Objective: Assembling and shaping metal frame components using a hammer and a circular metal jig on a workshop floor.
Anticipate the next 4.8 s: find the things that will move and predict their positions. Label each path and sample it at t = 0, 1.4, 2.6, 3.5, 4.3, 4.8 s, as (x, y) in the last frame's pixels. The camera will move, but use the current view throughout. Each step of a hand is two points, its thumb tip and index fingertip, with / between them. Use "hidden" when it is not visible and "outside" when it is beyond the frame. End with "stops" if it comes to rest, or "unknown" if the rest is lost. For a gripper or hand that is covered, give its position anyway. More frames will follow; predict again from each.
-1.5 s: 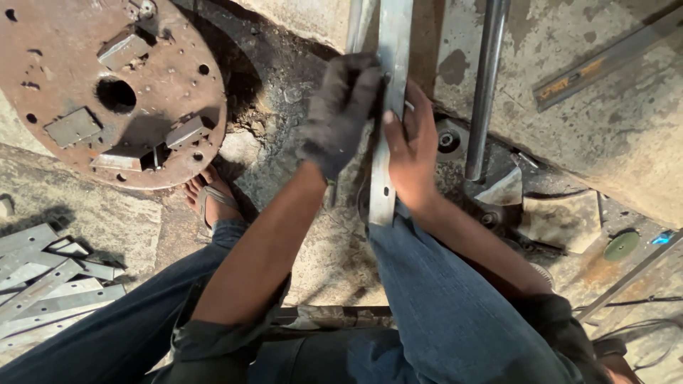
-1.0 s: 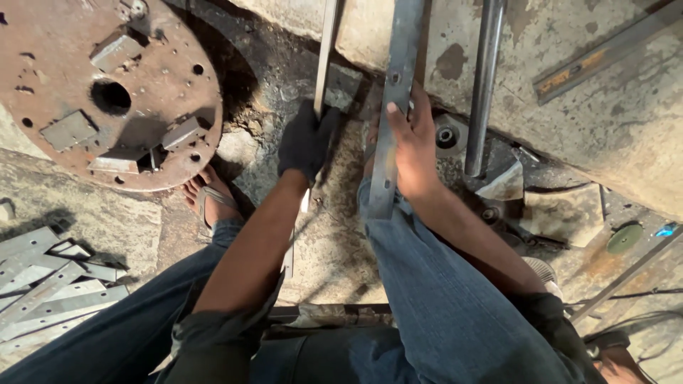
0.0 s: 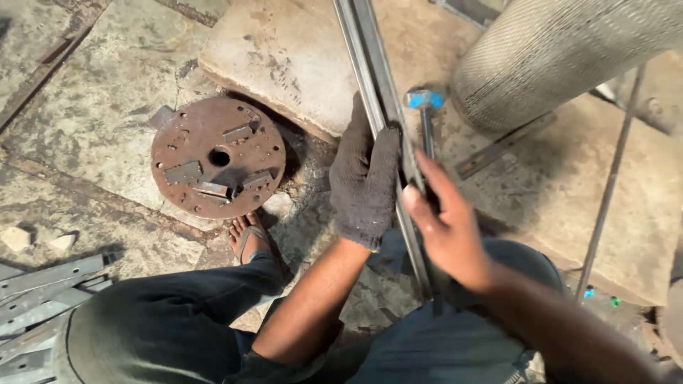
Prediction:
gray flat metal strip with slots: (397, 123) (410, 165) (400, 162) (405, 156) (415, 141) (420, 138)
narrow square steel bar: (379, 128) (398, 171) (391, 165) (385, 156) (390, 141) (397, 139)
left hand: (390, 135)/(358, 96) (395, 147)/(388, 120) (389, 134)/(387, 126) (384, 137)/(388, 121) (404, 154)/(395, 129) (413, 162)/(402, 139)
right hand: (410, 193)/(419, 151) (417, 200)/(416, 161) (404, 179)/(406, 151) (407, 188)/(412, 154) (415, 194)/(419, 156) (418, 192)/(424, 154)

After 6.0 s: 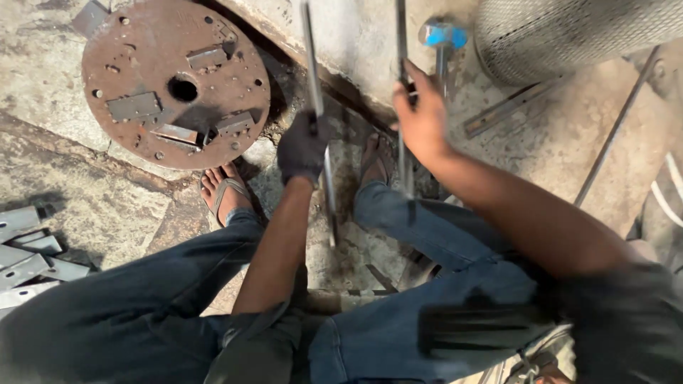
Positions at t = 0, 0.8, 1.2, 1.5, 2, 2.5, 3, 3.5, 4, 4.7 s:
gray flat metal strip with slots: (404, 94) (365, 106) (365, 100) (361, 102) (356, 102) (354, 92) (360, 97) (403, 73) (406, 85) (512, 78)
narrow square steel bar: (319, 123) (300, 151) (300, 151) (300, 151) (300, 151) (300, 151) (300, 151) (300, 151) (295, 138) (333, 139)
blue-headed hammer: (442, 73) (442, 88) (426, 105) (410, 79) (390, 76) (392, 43) (435, 67) (461, 44) stops
left hand: (327, 117)/(318, 115) (357, 153)/(353, 162) (359, 129)/(352, 138) (350, 137)/(343, 152) (341, 150)/(334, 164) (335, 160)/(329, 177) (342, 165)/(335, 180) (430, 139)/(414, 158) (317, 130)/(295, 130) (334, 143)/(323, 136)
right hand: (396, 90)/(405, 62) (432, 118)/(459, 113) (426, 133)/(418, 148) (395, 117)/(401, 126) (387, 91)/(396, 102) (390, 70)/(402, 82) (428, 85)/(441, 90) (407, 103)/(427, 94) (403, 102)/(392, 97) (510, 156)/(476, 96)

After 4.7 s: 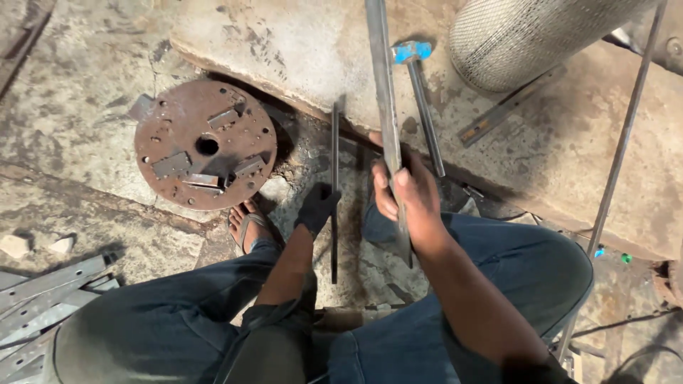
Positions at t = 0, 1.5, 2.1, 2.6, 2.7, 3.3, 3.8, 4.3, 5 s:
gray flat metal strip with slots: (388, 123) (390, 131) (391, 136) (404, 130) (415, 133) (386, 150) (392, 147) (397, 147) (404, 145)
narrow square steel bar: (335, 192) (368, 156) (371, 158) (360, 156) (356, 153) (360, 161) (372, 164) (380, 166) (385, 159)
left hand: (338, 195)/(330, 191) (368, 107)/(363, 70) (370, 109)/(365, 71) (359, 106)/(353, 68) (353, 103)/(346, 67) (358, 108)/(354, 68) (373, 115)/(370, 77) (383, 116)/(376, 78) (384, 116)/(380, 81)
right hand: (398, 175)/(378, 139) (382, 164)/(403, 131) (384, 165)/(402, 130) (395, 168)/(415, 137) (406, 171)/(423, 132) (385, 164)/(393, 140) (392, 160)/(401, 136) (398, 156)/(407, 131) (399, 156)/(413, 129)

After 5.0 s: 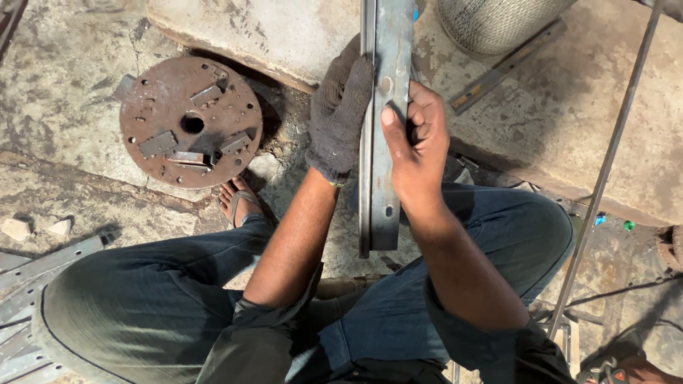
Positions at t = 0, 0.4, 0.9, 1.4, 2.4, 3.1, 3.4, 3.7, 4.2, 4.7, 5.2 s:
gray flat metal strip with slots: (391, 101) (391, 99) (403, 100) (391, 96) (399, 116) (402, 105) (425, 100) (420, 104) (433, 105) (423, 109) (420, 113)
narrow square steel bar: (368, 110) (368, 108) (356, 109) (371, 104) (392, 122) (389, 109) (368, 104) (389, 111) (418, 108) (413, 114) (412, 118)
left hand: (368, 72)/(365, 39) (368, 69)/(364, 37) (349, 68)/(356, 38) (367, 70)/(356, 32) (396, 95)/(395, 61) (396, 90)/(387, 45) (369, 76)/(367, 38) (386, 88)/(383, 48) (419, 107)/(411, 63) (416, 119)/(421, 90) (418, 118)/(411, 77)
right hand: (386, 113)/(399, 85) (384, 115)/(402, 82) (417, 108)/(413, 72) (385, 116)/(401, 73) (407, 113)/(415, 81) (392, 116)/(415, 74) (414, 103)/(420, 81) (412, 109)/(422, 75) (443, 111)/(418, 96) (437, 107)/(425, 77) (438, 107)/(424, 77)

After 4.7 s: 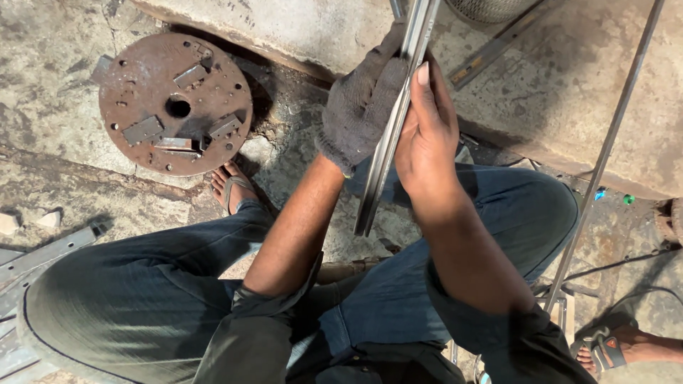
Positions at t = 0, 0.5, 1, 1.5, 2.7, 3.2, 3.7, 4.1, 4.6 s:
gray flat metal strip with slots: (413, 75) (409, 80) (411, 90) (416, 86) hidden (172, 149) (65, 328) hidden hidden
narrow square steel bar: (402, 83) (401, 87) (403, 96) (406, 96) (387, 100) (343, 183) (309, 211) (230, 164) (223, 130)
left hand: (406, 88)/(411, 55) (407, 88)/(399, 41) (413, 84)/(406, 43) (419, 93)/(413, 46) (334, 20)/outside (209, 100)/(182, 76) (186, 148)/(162, 132) (210, 152)/(193, 124) (287, 131)/(289, 105)
right hand: (428, 73)/(414, 40) (429, 73)/(414, 40) (436, 72)/(417, 51) (438, 69)/(420, 53) (346, 115)/(335, 121) (252, 175)/(245, 161) (203, 253)/(188, 243) (355, 169)/(343, 162) (439, 125)/(451, 123)

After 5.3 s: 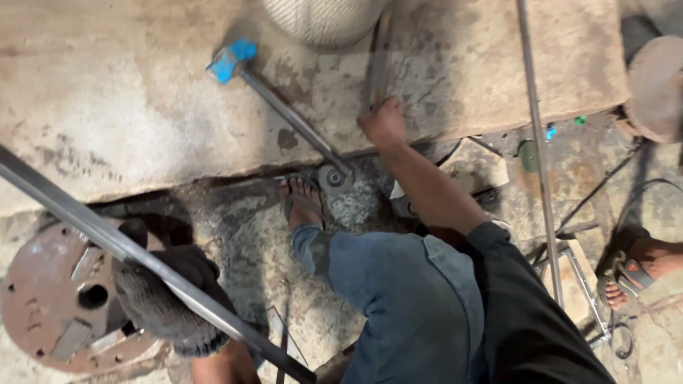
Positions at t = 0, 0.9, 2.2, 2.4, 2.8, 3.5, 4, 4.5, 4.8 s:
narrow square steel bar: (133, 254) (27, 230) (106, 218) (128, 220) (126, 215) (131, 217) (131, 220) (130, 225) (125, 228)
rust-streaked flat metal strip: (380, 59) (368, 86) hidden hidden hidden hidden hidden hidden hidden
left hand: (166, 230)/(176, 203) (18, 261)/(24, 203) (54, 211)/(19, 167) (68, 205)/(34, 161) (71, 200)/(33, 162) (64, 198)/(48, 163) (61, 200)/(37, 163) (53, 208)/(40, 163) (50, 209)/(32, 163)
right hand: (360, 119)/(389, 102) (402, 100)/(401, 105) (230, 247)/(235, 234) (227, 257)/(224, 238) (227, 255)/(221, 236) (225, 255)/(223, 241) (223, 258)/(225, 245) (228, 258)/(226, 244) (232, 255)/(232, 245)

